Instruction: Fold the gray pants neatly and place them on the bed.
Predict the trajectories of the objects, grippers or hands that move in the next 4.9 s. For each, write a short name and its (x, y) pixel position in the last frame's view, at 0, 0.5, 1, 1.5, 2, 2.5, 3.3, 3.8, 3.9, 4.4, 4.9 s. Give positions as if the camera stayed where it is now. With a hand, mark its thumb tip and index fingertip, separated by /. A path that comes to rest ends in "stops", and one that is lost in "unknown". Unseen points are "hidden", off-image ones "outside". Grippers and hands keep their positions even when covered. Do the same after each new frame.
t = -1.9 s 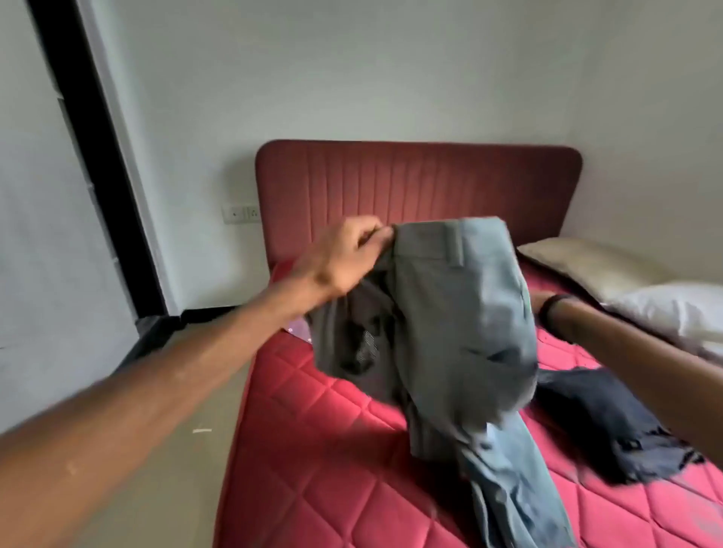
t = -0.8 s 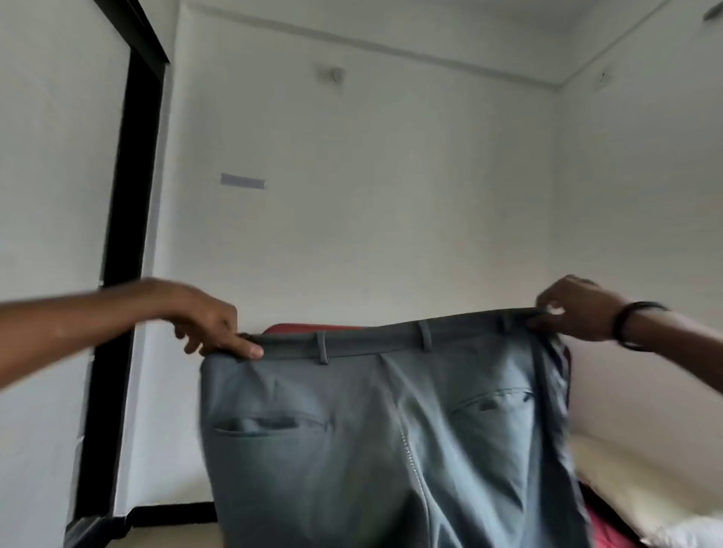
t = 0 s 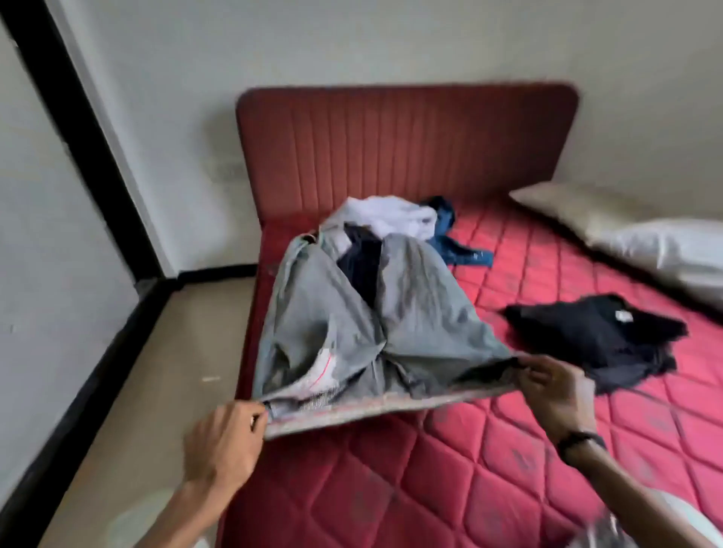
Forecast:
gray pants: (373, 328) (379, 378) (376, 378) (378, 373) (373, 373) (373, 373) (376, 373) stops
left hand: (247, 443)/(244, 444) (316, 435)/(295, 441) (316, 426)/(295, 416) (336, 409)/(331, 397) (363, 443)/(359, 445) (371, 448)/(365, 449) (374, 451)/(374, 446) (377, 465)/(381, 461) (388, 474)/(381, 471) (400, 446)/(401, 445) (410, 446)/(409, 439)
right hand: (519, 391)/(514, 379) (463, 478)/(443, 448) (417, 425)/(399, 411) (393, 445)/(382, 443) (390, 459)/(379, 459) (388, 457)/(377, 461) (386, 446)/(387, 449) (422, 458)/(409, 448) (438, 462)/(420, 448) (443, 458)/(429, 444) (430, 455)/(418, 449)

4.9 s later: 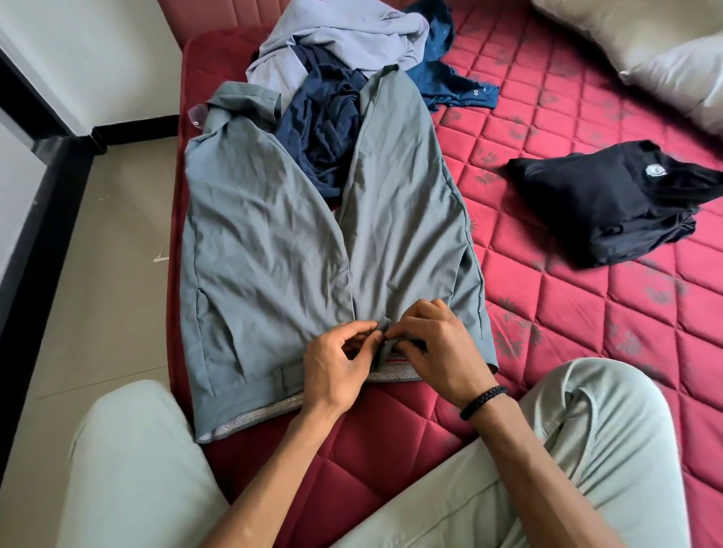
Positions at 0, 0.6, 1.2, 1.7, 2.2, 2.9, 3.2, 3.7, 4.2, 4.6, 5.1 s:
left hand: (379, 334)/(379, 325) (379, 340)/(388, 331) (367, 325)/(384, 320) (286, 377)/(322, 355) (323, 299)/(332, 294) (325, 263)/(322, 268) (330, 267)/(322, 271) (329, 269)/(319, 273) (346, 281)/(325, 273) (351, 342)/(337, 277) (321, 284)/(332, 263)
right hand: (402, 342)/(388, 337) (409, 340)/(388, 314) (408, 339)/(392, 318) (418, 359)/(386, 343) (356, 321)/(352, 317) (335, 289)/(330, 277) (335, 278)/(335, 278) (335, 300)/(336, 302) (341, 315)/(337, 313) (343, 309)/(346, 310) (338, 295)/(339, 288)

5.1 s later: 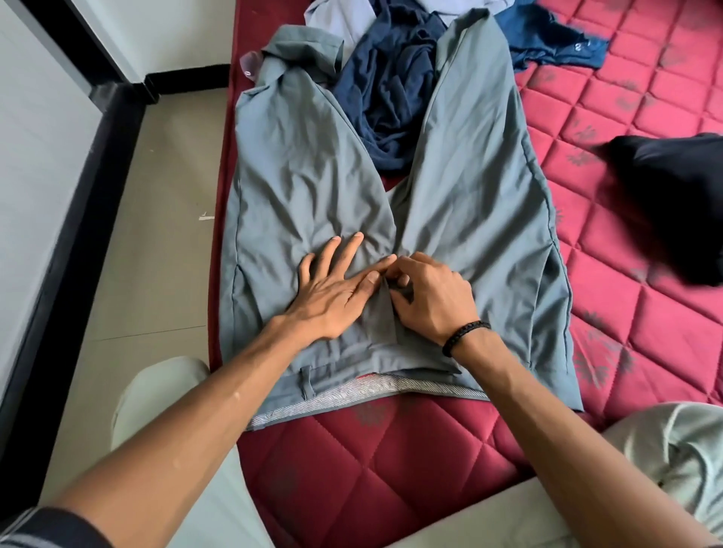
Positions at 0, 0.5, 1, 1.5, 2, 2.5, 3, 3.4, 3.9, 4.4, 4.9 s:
left hand: (374, 272)/(389, 248) (384, 256)/(388, 253) (400, 264)/(380, 258) (406, 335)/(375, 305) (373, 318)/(368, 316) (392, 307)/(374, 324) (391, 273)/(386, 267) (407, 294)/(392, 277) (252, 380)/(275, 361) unknown
right hand: (393, 286)/(394, 278) (391, 280)/(392, 277) (394, 308)/(394, 310) (395, 306)/(395, 304) (391, 292)/(396, 293) (392, 305)/(403, 289) (400, 317)/(396, 317) (410, 395)/(411, 358) (531, 346)/(521, 334) unknown

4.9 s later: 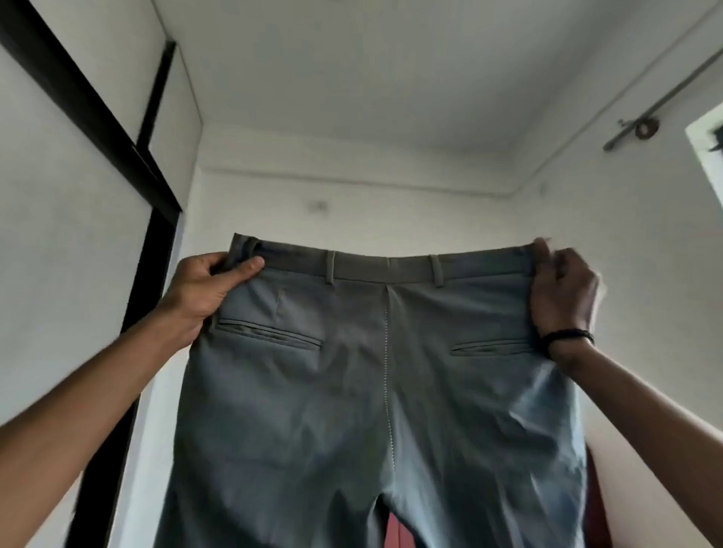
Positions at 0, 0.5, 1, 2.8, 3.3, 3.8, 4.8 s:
gray pants: (384, 418) (459, 376) (467, 425) outside outside outside outside
left hand: (263, 260)/(258, 265) (396, 232)/(410, 237) (424, 269)/(420, 271) (529, 449)/(457, 394) unknown

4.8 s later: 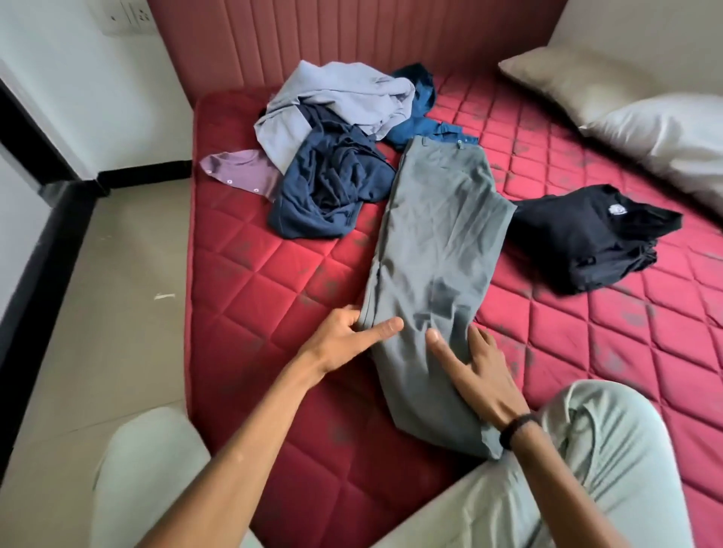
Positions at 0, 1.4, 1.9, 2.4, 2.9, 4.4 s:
gray pants: (435, 282) (391, 338) (391, 343) (397, 343) (389, 352) (389, 293)
left hand: (404, 323)/(387, 336) (314, 453)/(286, 458) (297, 456)/(279, 467) (302, 456)/(276, 453) (302, 495)/(273, 450) (380, 338)/(373, 316)
right hand: (431, 331)/(441, 337) (348, 404)/(367, 408) (355, 319)/(339, 321) (358, 313)/(344, 316) (330, 324)/(328, 304) (404, 284)/(409, 290)

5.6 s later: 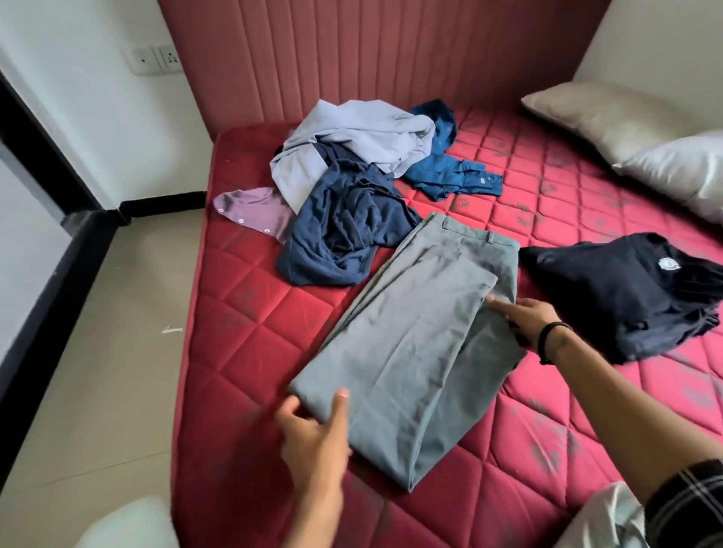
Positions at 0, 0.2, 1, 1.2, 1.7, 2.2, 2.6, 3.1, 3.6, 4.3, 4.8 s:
gray pants: (420, 345) (417, 338) (363, 396) (367, 396) (364, 392) (365, 395) (367, 394) (321, 406) (283, 410) (293, 420) (356, 489)
left hand: (344, 389)/(299, 401) (378, 430)/(323, 412) (464, 406)/(433, 366) (465, 388)/(434, 353) (448, 375)/(428, 371) (472, 357)/(443, 355) (496, 361)/(470, 346) (324, 306)/(382, 331) (216, 402)/(206, 381) (226, 417)/(221, 381) (293, 461)/(242, 442)
right hand: (481, 303)/(500, 319) (484, 345)/(496, 347) (503, 395)/(520, 402) (503, 389)/(517, 395) (502, 389)/(511, 388) (500, 393)/(514, 391) (502, 392)/(514, 381) (356, 419)/(347, 380) (255, 421)/(257, 373) (289, 339)/(322, 332) (411, 483)/(429, 474)

